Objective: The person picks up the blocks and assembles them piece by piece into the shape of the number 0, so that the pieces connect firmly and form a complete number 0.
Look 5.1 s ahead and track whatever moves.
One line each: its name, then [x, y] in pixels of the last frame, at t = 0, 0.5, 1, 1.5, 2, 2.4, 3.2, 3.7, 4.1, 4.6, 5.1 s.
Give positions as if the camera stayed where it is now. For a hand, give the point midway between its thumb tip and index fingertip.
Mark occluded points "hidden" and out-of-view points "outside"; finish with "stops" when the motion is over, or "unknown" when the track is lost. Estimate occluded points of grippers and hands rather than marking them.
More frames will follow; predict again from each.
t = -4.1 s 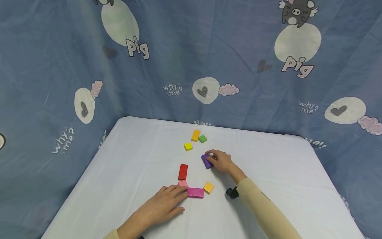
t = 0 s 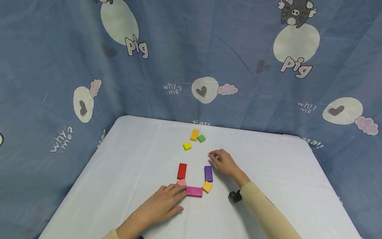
small green square block: [202, 138] [202, 138] [202, 138] [202, 139] [202, 141] [204, 146] [205, 147] [205, 150] [206, 151] [206, 154] [206, 156]
right hand: [204, 155] [202, 147] [200, 145] [198, 143] [198, 145] [200, 148] [197, 145] [198, 149] [201, 148] [201, 150] [201, 153]

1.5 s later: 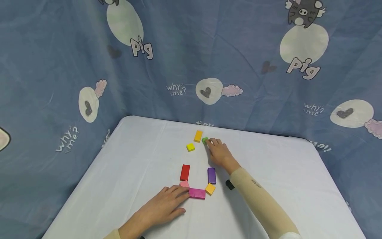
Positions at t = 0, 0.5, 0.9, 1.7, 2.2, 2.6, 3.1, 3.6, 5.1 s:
small green square block: [205, 141] [206, 142] [208, 148] [208, 148] [209, 151] [209, 153] [209, 156] [209, 158] [209, 162]
right hand: [202, 144] [202, 146] [203, 149] [201, 146] [202, 150] [204, 150] [205, 152] [204, 154] [204, 158]

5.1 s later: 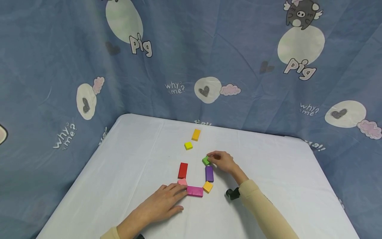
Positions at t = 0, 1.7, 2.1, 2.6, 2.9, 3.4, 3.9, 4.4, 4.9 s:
left hand: [180, 200] [181, 199] [181, 199] [180, 199] [180, 199] [178, 185] [173, 165] [176, 156] [179, 153]
right hand: [202, 157] [203, 192] [198, 197] stops

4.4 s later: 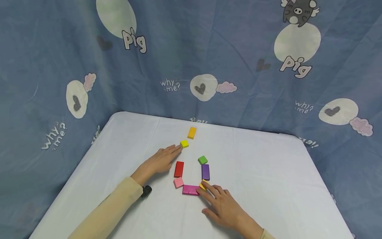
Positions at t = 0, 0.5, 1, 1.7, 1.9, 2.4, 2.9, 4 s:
small bright yellow square block: [184, 144] [185, 144] [181, 148] [181, 151] [181, 152] [182, 154] [183, 156] [184, 158]

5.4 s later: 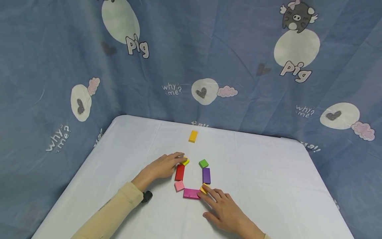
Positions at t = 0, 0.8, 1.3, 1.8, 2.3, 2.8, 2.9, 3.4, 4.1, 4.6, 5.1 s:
long orange-yellow block: [193, 136] [193, 136] [194, 136] [191, 139] [190, 142] [190, 142] [190, 143] [192, 146] [193, 149] [193, 152] [193, 153]
left hand: [177, 162] [181, 147] [185, 145] [184, 147] [183, 148] [181, 142] [181, 142] [183, 145] [184, 147] stops

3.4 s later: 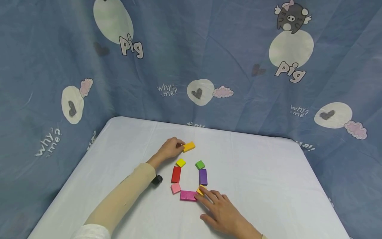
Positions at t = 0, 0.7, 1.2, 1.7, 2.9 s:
long orange-yellow block: [189, 147] [189, 151] [189, 153] [190, 154] hidden

